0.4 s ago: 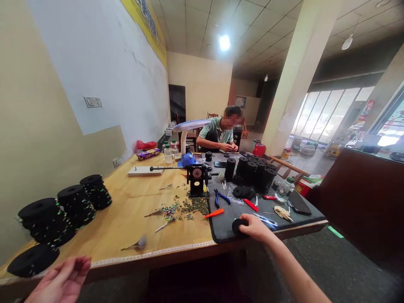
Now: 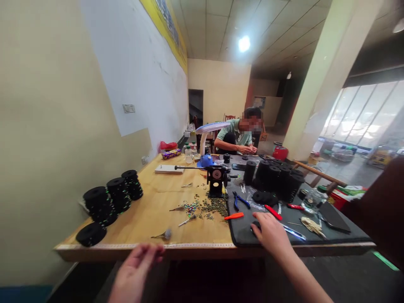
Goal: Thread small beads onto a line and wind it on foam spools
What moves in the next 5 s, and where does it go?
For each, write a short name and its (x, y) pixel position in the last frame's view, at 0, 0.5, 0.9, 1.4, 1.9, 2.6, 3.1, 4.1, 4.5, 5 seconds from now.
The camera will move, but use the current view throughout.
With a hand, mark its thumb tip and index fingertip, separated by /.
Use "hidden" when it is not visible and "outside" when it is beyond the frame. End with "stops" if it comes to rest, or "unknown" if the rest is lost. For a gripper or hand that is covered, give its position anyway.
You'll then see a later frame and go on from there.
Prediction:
thin wire bead threader: (179, 208) (179, 208) (179, 208) (177, 201) (204, 269) (208, 274) (208, 275) stops
left hand: (158, 249)/(155, 251) (198, 268)/(196, 278) (176, 211)/(180, 204) (176, 204)/(178, 203) (207, 268)/(203, 273) (213, 278)/(206, 288) (214, 278)/(207, 287) (212, 276)/(204, 284) (213, 278)/(204, 289) (212, 279)/(205, 290)
right hand: (250, 227)/(247, 219) (194, 275)/(201, 280) (213, 259)/(215, 269) (221, 258)/(220, 268) (213, 266)/(214, 277) (209, 273)/(212, 283) (208, 273)/(212, 283) (215, 267)/(218, 278) (208, 272)/(212, 284) (208, 275)/(212, 285)

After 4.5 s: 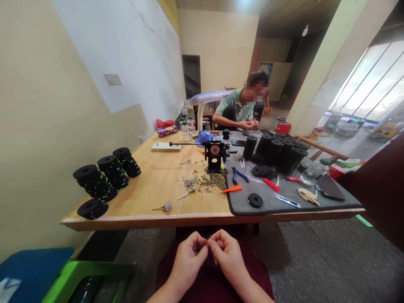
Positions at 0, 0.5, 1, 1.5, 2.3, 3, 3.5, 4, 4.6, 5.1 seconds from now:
thin wire bead threader: (205, 242) (206, 242) (204, 244) (196, 240) (200, 246) (206, 249) (207, 250) (201, 247) (192, 244) (195, 248)
left hand: (212, 243)/(204, 251) (212, 243)/(205, 251) (212, 240)/(209, 244) (203, 234)/(201, 239) (207, 237)/(204, 243) (214, 242)/(209, 248) (212, 248)/(209, 248) (213, 246)/(210, 248) (200, 231)/(200, 233) (203, 235)/(205, 237)
right hand: (208, 238)/(212, 246) (208, 240)/(211, 247) (211, 235)/(215, 243) (211, 240)/(216, 248) (206, 243)/(213, 249) (209, 237)/(213, 243) (214, 232)/(217, 240) (211, 237)/(214, 243) (216, 251)/(218, 253) (216, 238)/(220, 243)

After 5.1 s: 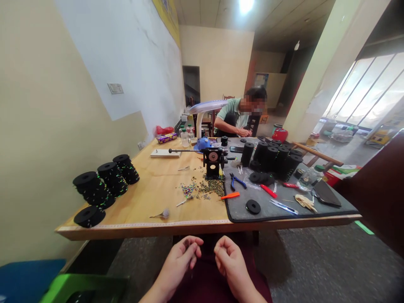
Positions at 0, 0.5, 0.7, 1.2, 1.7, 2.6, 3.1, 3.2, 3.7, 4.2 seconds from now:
thin wire bead threader: (192, 255) hidden hidden hidden hidden (173, 194) stops
white-handled bead threader: (184, 201) (184, 201) (184, 201) (184, 201) (184, 201) (199, 247) (207, 253) stops
left hand: (201, 243)/(202, 245) (207, 240)/(203, 248) (207, 242)/(205, 250) (203, 233)/(203, 239) unknown
right hand: (214, 245)/(218, 251) (211, 254)/(211, 262) (207, 251)/(206, 243) (205, 243)/(210, 248) (217, 235)/(220, 243) (217, 236)/(219, 244) (209, 240)/(213, 248) (209, 241)/(213, 249) (209, 241)/(213, 249) (212, 241)/(216, 252)

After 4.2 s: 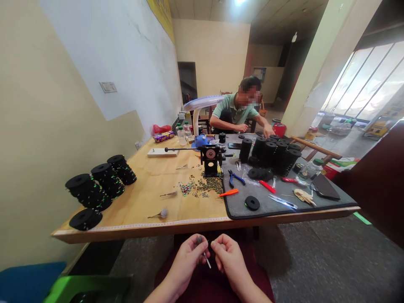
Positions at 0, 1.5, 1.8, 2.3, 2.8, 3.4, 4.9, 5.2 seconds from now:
white-handled bead threader: (204, 252) (201, 244) (203, 246) (201, 219) (195, 195) (197, 235) (181, 222) (186, 235)
left hand: (210, 241)/(207, 244) (208, 243)/(207, 248) (209, 244)/(209, 249) (207, 220)/(207, 223) (201, 198)/(199, 199) (205, 237)/(202, 239) (188, 220)/(190, 222) (196, 234)/(198, 235)
right hand: (211, 239)/(215, 250) (208, 241)/(212, 250) (209, 238)/(211, 245) (208, 213)/(211, 220) (202, 191)/(204, 198) (207, 224)/(210, 234) (214, 252)/(215, 254) (212, 246)/(214, 250)

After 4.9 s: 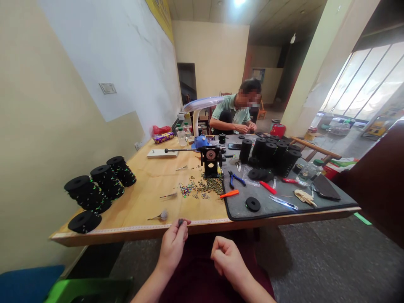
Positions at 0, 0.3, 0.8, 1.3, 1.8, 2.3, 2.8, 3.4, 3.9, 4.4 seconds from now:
white-handled bead threader: (181, 224) (187, 237) (191, 236) (194, 240) (188, 229) (182, 219) (177, 211) stops
left hand: (189, 222)/(191, 224) (196, 236)/(199, 237) (205, 234)/(202, 244) (205, 237)/(204, 245) (192, 204)/(193, 200) (195, 196)/(197, 199) (209, 239)/(205, 238) (208, 241)/(203, 240) (208, 240)/(203, 240) (207, 245)/(205, 242)
right hand: (214, 255)/(216, 256) (213, 248)/(215, 252) (210, 242)/(208, 254) (202, 243)/(208, 247) (218, 233)/(222, 240) (222, 234)/(224, 241) (211, 246)/(213, 254) (208, 251)/(212, 254) (209, 250)/(212, 253) (207, 242)/(210, 251)

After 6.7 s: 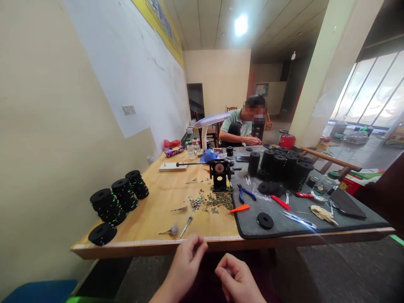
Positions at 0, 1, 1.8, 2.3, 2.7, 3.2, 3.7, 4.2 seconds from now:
white-handled bead threader: (187, 226) (218, 274) (219, 277) (214, 274) (212, 269) (213, 265) (215, 274) (210, 269)
left hand: (205, 241)/(205, 249) (225, 265)/(215, 272) (225, 270)/(219, 272) (220, 263)/(217, 268) (220, 261)/(215, 266) (220, 266)/(218, 272) (225, 269)/(220, 274) (222, 268)/(219, 274)
right hand: (215, 266)/(222, 276) (218, 260)/(223, 270) (220, 258)/(225, 268) (219, 263)/(223, 278) (217, 264)/(222, 279) (218, 261)/(221, 271) (225, 255)/(228, 266) (223, 257)/(227, 269)

